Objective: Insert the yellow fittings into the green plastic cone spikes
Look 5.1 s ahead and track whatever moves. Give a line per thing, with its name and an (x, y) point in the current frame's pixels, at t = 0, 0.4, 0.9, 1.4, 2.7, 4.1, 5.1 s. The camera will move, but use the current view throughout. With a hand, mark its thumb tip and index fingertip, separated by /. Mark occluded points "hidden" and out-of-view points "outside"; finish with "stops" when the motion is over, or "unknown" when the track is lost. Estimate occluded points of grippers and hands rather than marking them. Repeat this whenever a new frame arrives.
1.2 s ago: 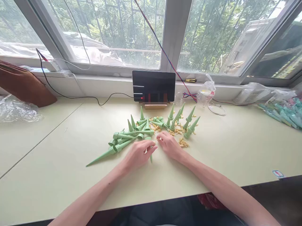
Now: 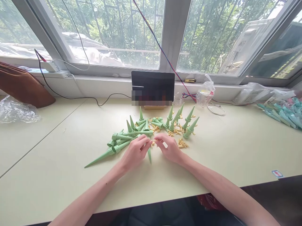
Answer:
green plastic cone spike: (149, 152) (149, 150) (148, 150) (148, 150) (149, 147) (151, 146) (150, 145)
left hand: (150, 142)/(149, 149) (148, 139)/(148, 141) (150, 140)/(148, 139) (150, 142)/(149, 138) (149, 138)/(148, 137) (154, 142)/(151, 140) (155, 145)/(151, 140)

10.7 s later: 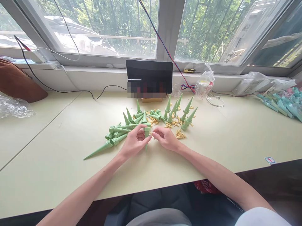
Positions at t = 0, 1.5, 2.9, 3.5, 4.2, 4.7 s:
right hand: (152, 134)/(154, 137) (154, 132)/(160, 143) (153, 135)/(160, 141) (153, 133)/(162, 142) (153, 135)/(160, 141) (153, 133)/(162, 140)

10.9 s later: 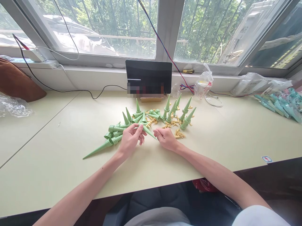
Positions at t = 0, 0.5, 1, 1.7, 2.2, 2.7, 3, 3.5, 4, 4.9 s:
green plastic cone spike: (148, 131) (150, 130) (154, 131) (164, 128) (171, 128) (170, 130) (170, 131) (167, 136) (169, 136) (157, 113)
green plastic cone spike: (154, 116) (154, 116) (154, 116) (154, 116) (154, 116) (154, 116) (154, 116) (159, 118) (159, 123) (159, 127)
left hand: (144, 125)/(144, 130) (144, 124)/(144, 131) (151, 132)/(151, 137) (145, 137)/(153, 137) (151, 137)/(154, 137) (151, 135)/(155, 134) (153, 141)/(156, 141) (156, 107)/(159, 110) (157, 116)/(156, 120) (155, 124)/(156, 126)
right hand: (154, 130)/(157, 139) (151, 136)/(152, 129) (154, 131)/(154, 132) (166, 125)/(166, 128) (173, 124)/(173, 126) (171, 125)/(172, 128) (172, 125)/(172, 129) (168, 132)/(170, 135) (170, 131)/(170, 135) (160, 110)/(156, 112)

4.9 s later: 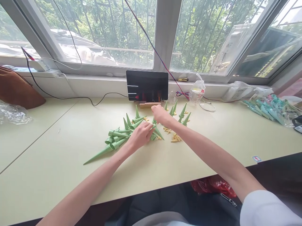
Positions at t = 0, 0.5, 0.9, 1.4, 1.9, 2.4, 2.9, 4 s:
bunch of yellow fittings: (176, 138) (176, 138) (175, 138) (174, 138) (174, 138) (171, 138) (168, 138) (163, 136)
left hand: (154, 129)/(155, 131) (156, 137)/(158, 139) (158, 142)/(155, 147) (160, 146)/(153, 153) (160, 145)/(152, 153) (160, 145)/(154, 152) (162, 147)/(154, 153) (165, 149)/(165, 150)
right hand: (158, 116)/(155, 117) (159, 114)/(156, 118) (161, 123)/(159, 126) (168, 141)/(169, 129) (162, 136)/(168, 125) (160, 142)/(164, 130) (170, 143)/(172, 133) (173, 133)/(169, 125)

